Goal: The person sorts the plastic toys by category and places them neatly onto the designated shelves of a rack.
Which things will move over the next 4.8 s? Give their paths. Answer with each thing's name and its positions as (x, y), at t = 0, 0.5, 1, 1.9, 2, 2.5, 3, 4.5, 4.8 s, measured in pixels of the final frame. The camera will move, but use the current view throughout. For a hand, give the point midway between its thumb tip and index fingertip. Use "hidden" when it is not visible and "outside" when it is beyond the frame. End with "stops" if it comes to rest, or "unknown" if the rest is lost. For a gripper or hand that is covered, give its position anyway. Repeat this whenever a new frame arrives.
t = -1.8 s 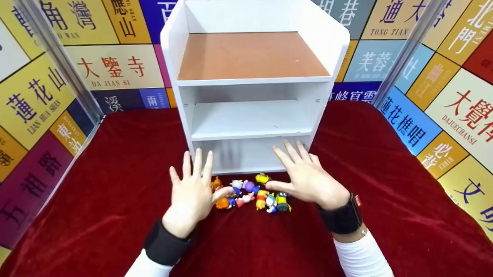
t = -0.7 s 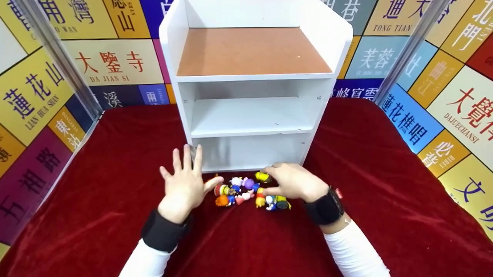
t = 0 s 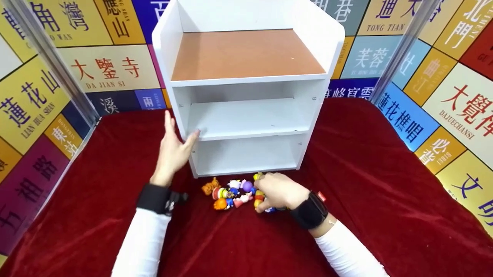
yellow Winnie the Pooh figurine: (259, 200) (259, 200) (259, 199) (258, 198) (257, 195) (258, 180) (264, 156) (275, 143) (275, 145)
right hand: (264, 200) (265, 202) (264, 200) (263, 195) (263, 194) (264, 181) (268, 158) (275, 143) (274, 145)

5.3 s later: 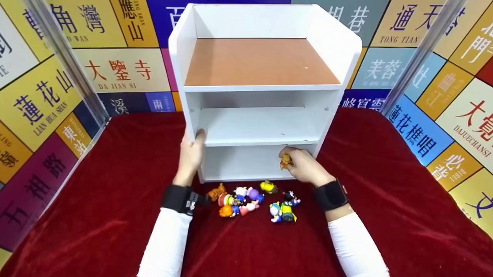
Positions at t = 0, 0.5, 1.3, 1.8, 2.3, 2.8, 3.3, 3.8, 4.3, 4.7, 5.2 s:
right hand: (288, 158) (292, 162) (297, 163) (297, 162) (296, 162) (294, 161) (291, 159) (273, 160) (240, 185) (220, 192) (220, 198)

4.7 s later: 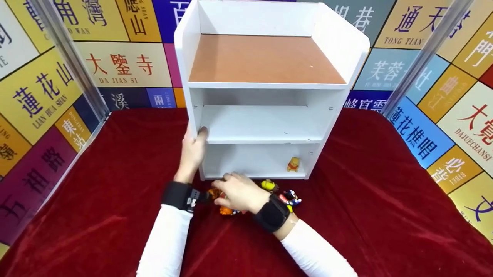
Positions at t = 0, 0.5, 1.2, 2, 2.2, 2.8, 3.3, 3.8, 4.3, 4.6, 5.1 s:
orange Tigger figurine: (214, 192) (217, 196) (234, 182) (259, 163) (263, 163) (267, 163) (270, 162) (272, 162) (272, 165) (275, 163) (276, 162)
right hand: (220, 190) (220, 196) (235, 182) (256, 164) (262, 164) (266, 160) (269, 160) (274, 164) (271, 157) (276, 157) (279, 158)

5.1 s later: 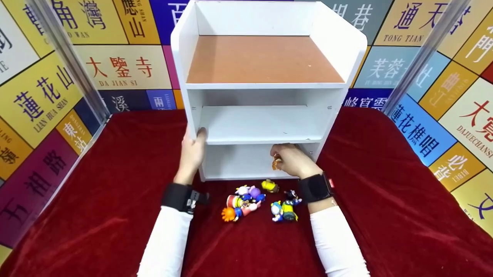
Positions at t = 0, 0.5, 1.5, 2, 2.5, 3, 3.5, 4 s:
right hand: (279, 158) (282, 158) (284, 161) (280, 157) (276, 158) (263, 187) (256, 205) (261, 204)

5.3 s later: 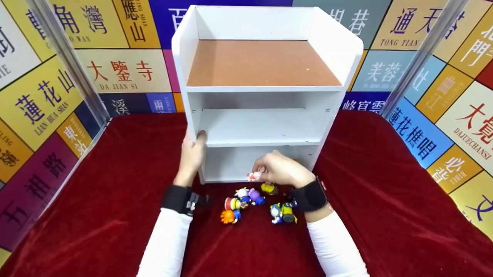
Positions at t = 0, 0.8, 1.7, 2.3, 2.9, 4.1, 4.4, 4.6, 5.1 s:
pink Piglet figurine: (255, 175) (259, 169) (265, 165) stops
right hand: (261, 174) (262, 166) (267, 163) (268, 162) (269, 163) (270, 160) (276, 169) (280, 177) (293, 205)

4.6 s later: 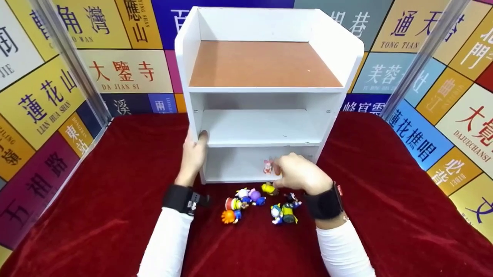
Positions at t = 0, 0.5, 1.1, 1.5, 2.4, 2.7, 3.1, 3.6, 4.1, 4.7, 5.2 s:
yellow and green Minion figurine: (288, 215) (288, 215) (288, 215) (288, 215) (284, 199) (279, 188) (278, 178) (289, 151) (305, 127) stops
right hand: (281, 178) (293, 206) (292, 210) (293, 212) (291, 196) (285, 187) (279, 179) (290, 149) (308, 123) stops

